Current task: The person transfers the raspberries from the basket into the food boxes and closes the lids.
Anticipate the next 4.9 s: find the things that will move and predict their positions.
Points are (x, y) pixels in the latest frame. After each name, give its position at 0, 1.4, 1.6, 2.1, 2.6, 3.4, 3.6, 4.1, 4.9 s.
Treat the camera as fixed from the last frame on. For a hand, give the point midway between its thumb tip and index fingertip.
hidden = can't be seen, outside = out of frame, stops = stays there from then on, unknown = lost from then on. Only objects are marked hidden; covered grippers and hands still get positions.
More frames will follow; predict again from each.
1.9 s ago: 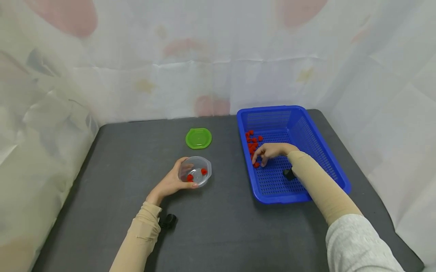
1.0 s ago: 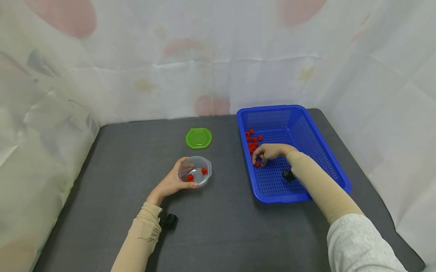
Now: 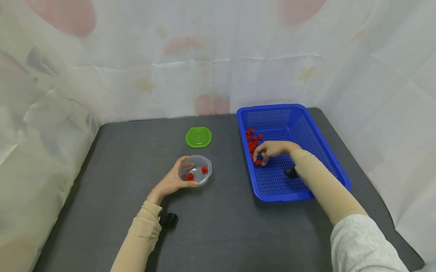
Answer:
red raspberry: (258, 162) (251, 144) (244, 143) (232, 143) (216, 148) (200, 156) (196, 159) (195, 164) (196, 163)
right hand: (254, 164) (247, 145) (240, 145) (227, 145) (212, 149) (195, 158) (192, 161) stops

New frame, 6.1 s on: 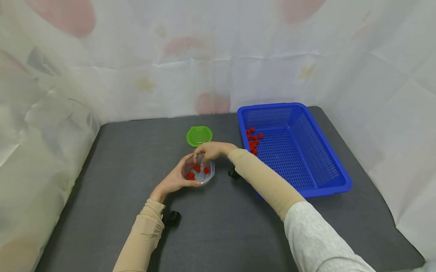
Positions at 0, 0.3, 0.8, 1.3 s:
right hand: (193, 165) (192, 165) (192, 157) (203, 143)

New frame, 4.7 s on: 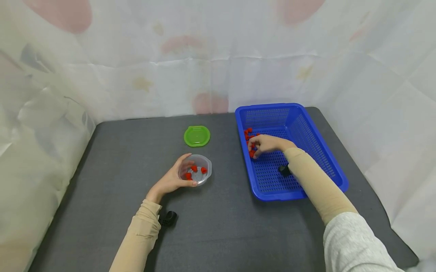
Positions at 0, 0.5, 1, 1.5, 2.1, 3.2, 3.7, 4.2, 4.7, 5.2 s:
red raspberry: (252, 154) (252, 148) (251, 143) (246, 139) (232, 136) (207, 142) (198, 151) (197, 159) stops
right hand: (247, 155) (249, 149) (248, 144) (241, 140) (227, 137) (201, 143) (192, 152) (192, 160) (193, 164) (193, 164)

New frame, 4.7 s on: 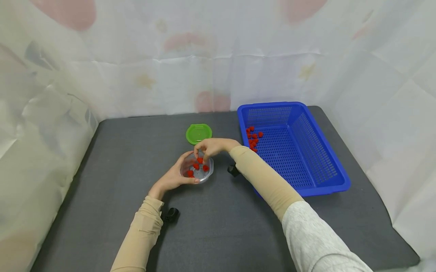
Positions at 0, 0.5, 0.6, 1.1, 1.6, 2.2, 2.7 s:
right hand: (195, 161) (195, 162) (195, 162) (194, 161) (194, 162) (196, 154) (205, 143)

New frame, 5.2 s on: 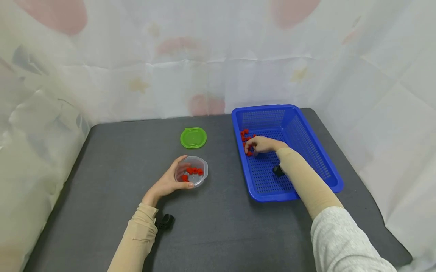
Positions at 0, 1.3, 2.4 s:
red raspberry: (249, 153) (248, 151) (240, 137)
right hand: (247, 154) (246, 152) (235, 139)

